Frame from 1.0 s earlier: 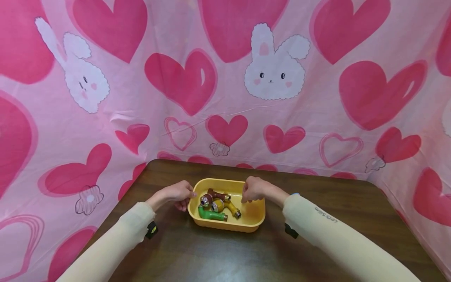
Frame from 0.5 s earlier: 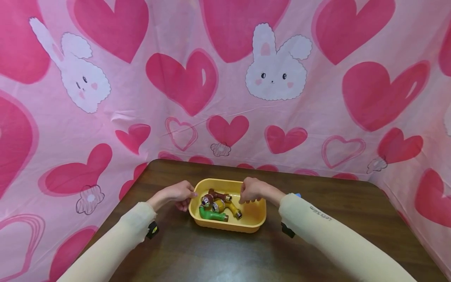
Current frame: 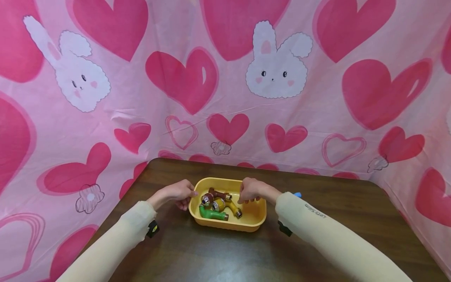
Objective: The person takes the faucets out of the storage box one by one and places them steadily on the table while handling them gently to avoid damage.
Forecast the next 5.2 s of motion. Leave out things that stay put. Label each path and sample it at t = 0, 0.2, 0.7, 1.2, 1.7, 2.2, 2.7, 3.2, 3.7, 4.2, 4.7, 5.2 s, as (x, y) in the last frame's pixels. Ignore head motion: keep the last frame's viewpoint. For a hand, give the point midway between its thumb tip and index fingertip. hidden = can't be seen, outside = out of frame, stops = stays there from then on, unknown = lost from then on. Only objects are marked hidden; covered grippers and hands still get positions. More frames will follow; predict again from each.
right hand: (240, 205) (239, 205) (237, 208) (234, 209) (233, 209) (233, 210) (233, 210) (237, 211) stops

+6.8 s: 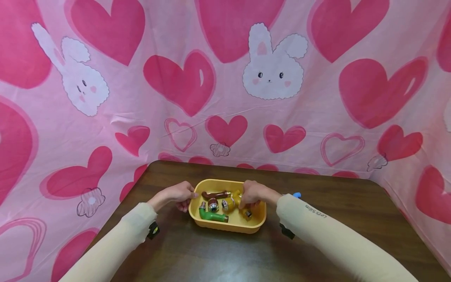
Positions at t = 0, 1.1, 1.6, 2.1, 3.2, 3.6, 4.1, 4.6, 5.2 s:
yellow faucet: (237, 202) (238, 200) (241, 199) (246, 198) (257, 194) (262, 193) (268, 191) (273, 191) (279, 192)
right hand: (242, 208) (245, 207) (248, 207) (253, 205) (264, 203) (270, 203) (275, 201) (280, 202) (287, 203)

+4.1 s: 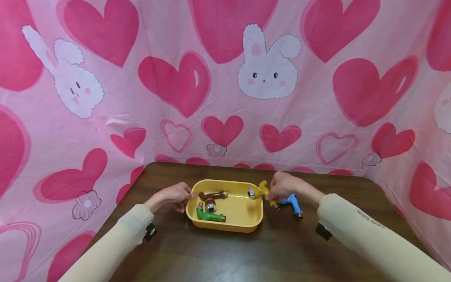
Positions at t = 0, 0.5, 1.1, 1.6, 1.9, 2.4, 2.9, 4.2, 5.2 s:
yellow faucet: (264, 191) (269, 191) (275, 192) (280, 194) (283, 194) (287, 197) (291, 198) (304, 202) (313, 202)
right hand: (271, 201) (276, 202) (283, 203) (288, 204) (292, 206) (296, 208) (301, 210) (314, 215) (323, 215)

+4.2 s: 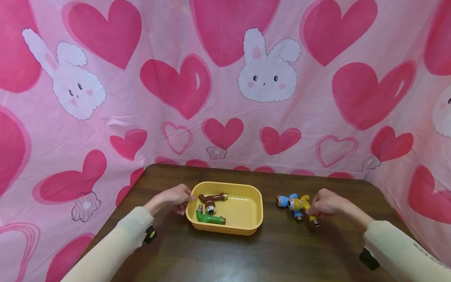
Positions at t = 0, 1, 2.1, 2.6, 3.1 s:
yellow faucet: (304, 204) (314, 204) (317, 204) stops
right hand: (314, 217) (323, 217) (328, 216) stops

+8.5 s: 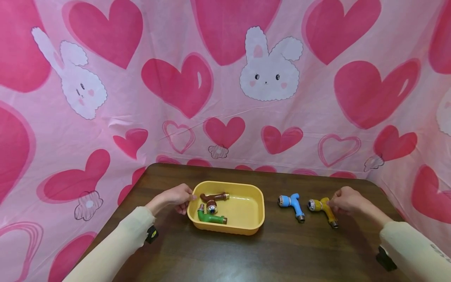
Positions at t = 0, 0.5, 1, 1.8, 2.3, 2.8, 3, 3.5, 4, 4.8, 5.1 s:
right hand: (334, 208) (330, 207) (323, 205) (312, 205) (306, 205) (299, 202) (296, 202) (289, 201) (280, 200) (265, 198) (262, 197)

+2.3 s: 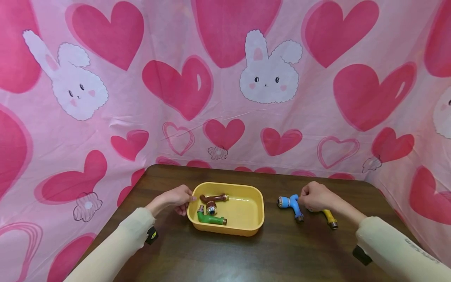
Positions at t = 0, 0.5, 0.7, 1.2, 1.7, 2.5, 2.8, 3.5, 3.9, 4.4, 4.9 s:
right hand: (305, 206) (298, 204) (295, 203) (288, 202) (279, 201) (265, 199) (261, 198) (255, 199) (250, 199) (245, 201) (241, 199)

